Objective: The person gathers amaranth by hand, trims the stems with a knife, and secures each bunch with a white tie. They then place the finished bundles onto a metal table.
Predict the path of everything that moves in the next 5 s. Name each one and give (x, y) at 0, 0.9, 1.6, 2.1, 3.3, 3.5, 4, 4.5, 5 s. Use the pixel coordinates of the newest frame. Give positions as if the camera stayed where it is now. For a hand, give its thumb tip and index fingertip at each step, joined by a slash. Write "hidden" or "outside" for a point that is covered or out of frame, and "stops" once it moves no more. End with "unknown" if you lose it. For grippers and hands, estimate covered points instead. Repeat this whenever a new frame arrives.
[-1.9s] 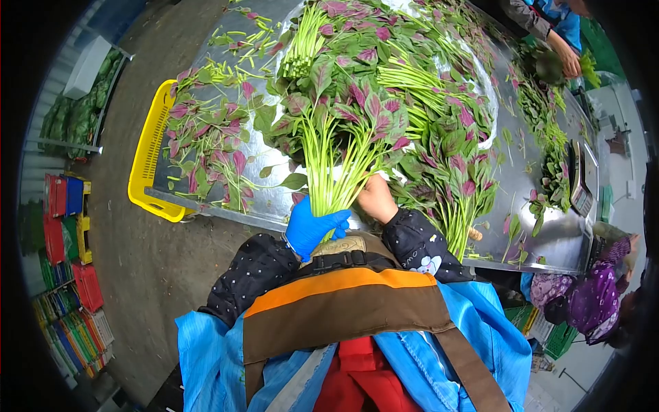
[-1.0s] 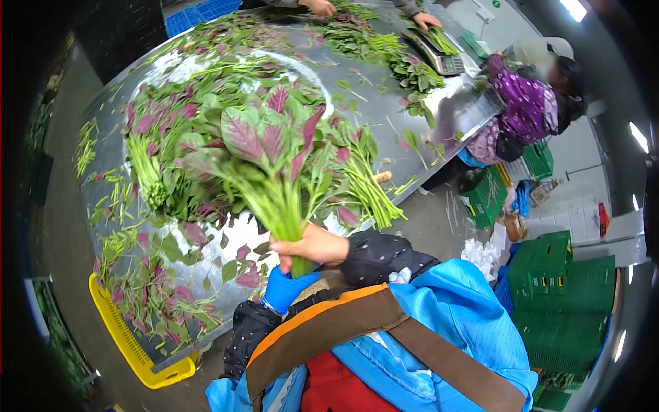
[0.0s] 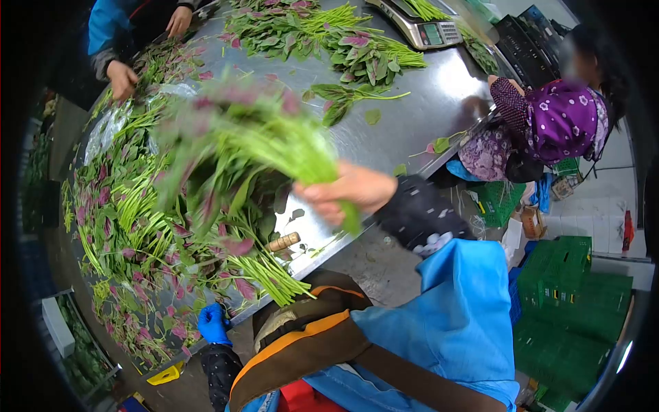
amaranth bunch: (252, 149) (369, 143) stops
amaranth bunch: (247, 252) (247, 252) (243, 238) (240, 243) (226, 276) (235, 285) (272, 243) (263, 255) (287, 266)
left hand: (218, 306)/(218, 307) (211, 298)/(207, 297) (210, 300)/(208, 302) (209, 303)/(208, 303) (204, 294)/(203, 292) (207, 300)/(208, 298) (162, 284)/(159, 278) (186, 290)/(159, 259) (171, 279)/(174, 269)
right hand: (306, 193)/(309, 197) (386, 181)/(389, 169) (261, 291)/(265, 256) (255, 286)/(253, 281) (197, 323)/(162, 269) (243, 333)/(227, 301) (278, 268)/(271, 253) (271, 282)/(263, 267) (306, 311)/(295, 298)

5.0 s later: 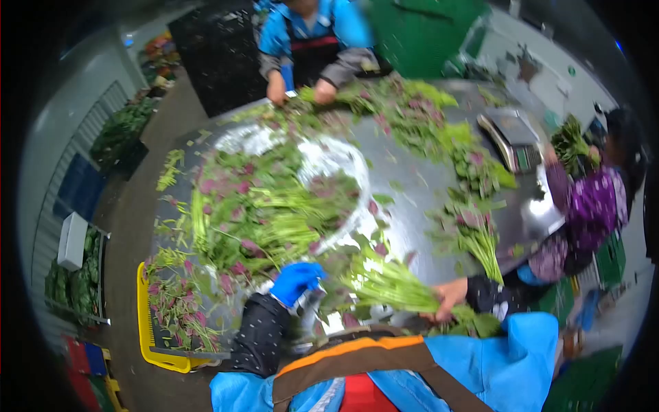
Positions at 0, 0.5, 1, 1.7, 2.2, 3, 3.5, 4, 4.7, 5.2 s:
amaranth bunch: (417, 297) (420, 303) (406, 307) (396, 305) (391, 304) (416, 289) (410, 277) (397, 302) (399, 312) (408, 292)
left hand: (314, 275)/(320, 270) (377, 280)/(361, 257) (372, 301)/(361, 265) (366, 295)/(370, 292) (338, 277)/(339, 272) (322, 287)/(325, 284) (344, 288)/(342, 264) (336, 289)/(339, 286) (343, 287)/(348, 278) (351, 273)/(353, 262)
right hand: (435, 321)/(425, 315) (437, 327)/(419, 321) (421, 331)/(408, 327) (416, 322)/(394, 318) (414, 327)/(399, 324) (433, 310)/(414, 307) (418, 297)/(405, 292) (420, 327)/(399, 321) (420, 333)/(392, 325) (431, 319)/(421, 317)

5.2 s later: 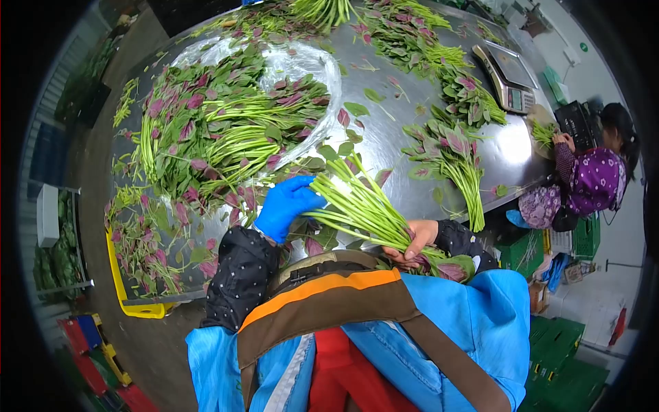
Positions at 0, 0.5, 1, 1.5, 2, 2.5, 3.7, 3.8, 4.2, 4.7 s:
amaranth bunch: (383, 221) (382, 228) (373, 231) (367, 233) (368, 229) (368, 231) (334, 171) stops
left hand: (313, 194)/(316, 180) (344, 216)/(343, 205) (348, 220)/(346, 214) (322, 216)/(306, 213) (336, 219)/(336, 222) (307, 202)/(285, 163) (339, 232)/(347, 224) (337, 241)/(345, 228) (327, 230)/(329, 224) (332, 224)/(335, 219)
right hand: (410, 260)/(397, 255) (400, 260)/(384, 255) (391, 260)/(369, 259) (394, 264)/(367, 264) (393, 266)/(370, 264) (394, 264)/(369, 263) (353, 216)/(337, 225) (333, 220)/(320, 224) (336, 216)/(331, 216) (339, 208)/(334, 213)

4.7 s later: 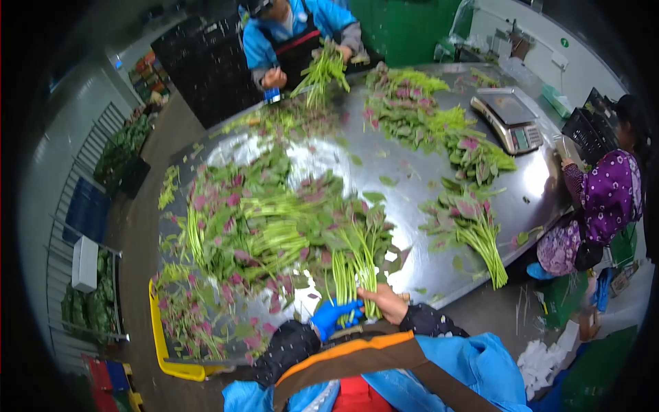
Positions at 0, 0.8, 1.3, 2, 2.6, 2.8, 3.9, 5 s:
amaranth bunch: (355, 257) (342, 263) (337, 262) (327, 260) (325, 258) (326, 260) (330, 260) (339, 259)
left hand: (355, 303)/(359, 299) (345, 301)/(348, 294) (361, 314)/(361, 300) (359, 311)/(359, 302) (357, 309)/(355, 299) (355, 309)/(355, 299) (359, 309)/(357, 296) (361, 316)/(362, 305)
right hand: (360, 289)/(356, 293) (348, 294)/(344, 296) (346, 301)/(358, 305) (398, 258)/(393, 248) (331, 292)/(333, 286) (369, 323)/(366, 318) (368, 277)/(370, 278) (344, 291)/(345, 287)

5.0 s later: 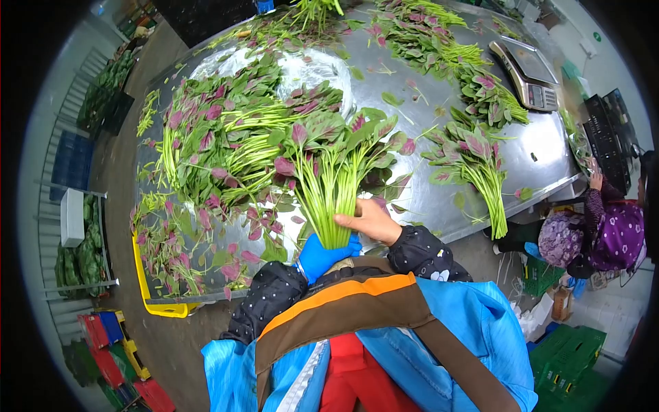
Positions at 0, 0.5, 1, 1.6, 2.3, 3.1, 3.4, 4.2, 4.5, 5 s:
amaranth bunch: (332, 177) (328, 171) (325, 173) (324, 171) (322, 174) (320, 175) (314, 160) (490, 173) (492, 167) (492, 167)
left hand: (353, 248)/(354, 236) (350, 245)/(353, 233) (343, 243)/(345, 232) (348, 241)/(348, 226) (347, 238)/(346, 227) (346, 238)/(346, 222) (349, 251)/(346, 229) (339, 243)/(341, 236) (301, 241)/(297, 234) (287, 247)/(286, 246)
right hand: (335, 217)/(337, 212) (334, 173)/(335, 161) (343, 249)/(335, 250) (339, 192)/(335, 185) (337, 197)/(335, 188) (366, 214)/(366, 200) (306, 224)/(315, 209) (500, 193)/(503, 188) (523, 193)/(528, 188) (454, 224)/(454, 224)

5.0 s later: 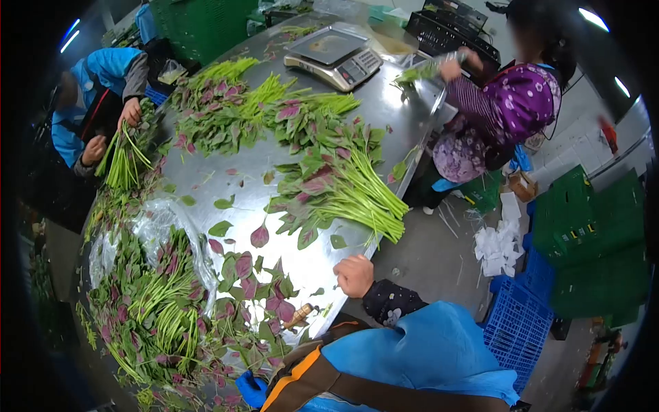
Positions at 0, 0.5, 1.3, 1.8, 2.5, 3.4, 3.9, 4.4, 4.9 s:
amaranth handful: hidden hidden hidden hidden hidden hidden (152, 307) (154, 291) (157, 275)
left hand: (248, 374)/(247, 374) (254, 380)/(247, 374) (254, 379)/(249, 375) (234, 366)/(225, 359) (212, 339)/(205, 323) (226, 398)/(221, 387) (210, 382)/(200, 374) stops
right hand: (342, 273)/(341, 273) (341, 273)/(340, 274) (342, 273)/(340, 274) (339, 275)/(337, 276) (342, 274)/(343, 276) (338, 275)/(335, 277) (203, 291)/(199, 286) (168, 298)/(151, 277) (166, 271)/(164, 263)

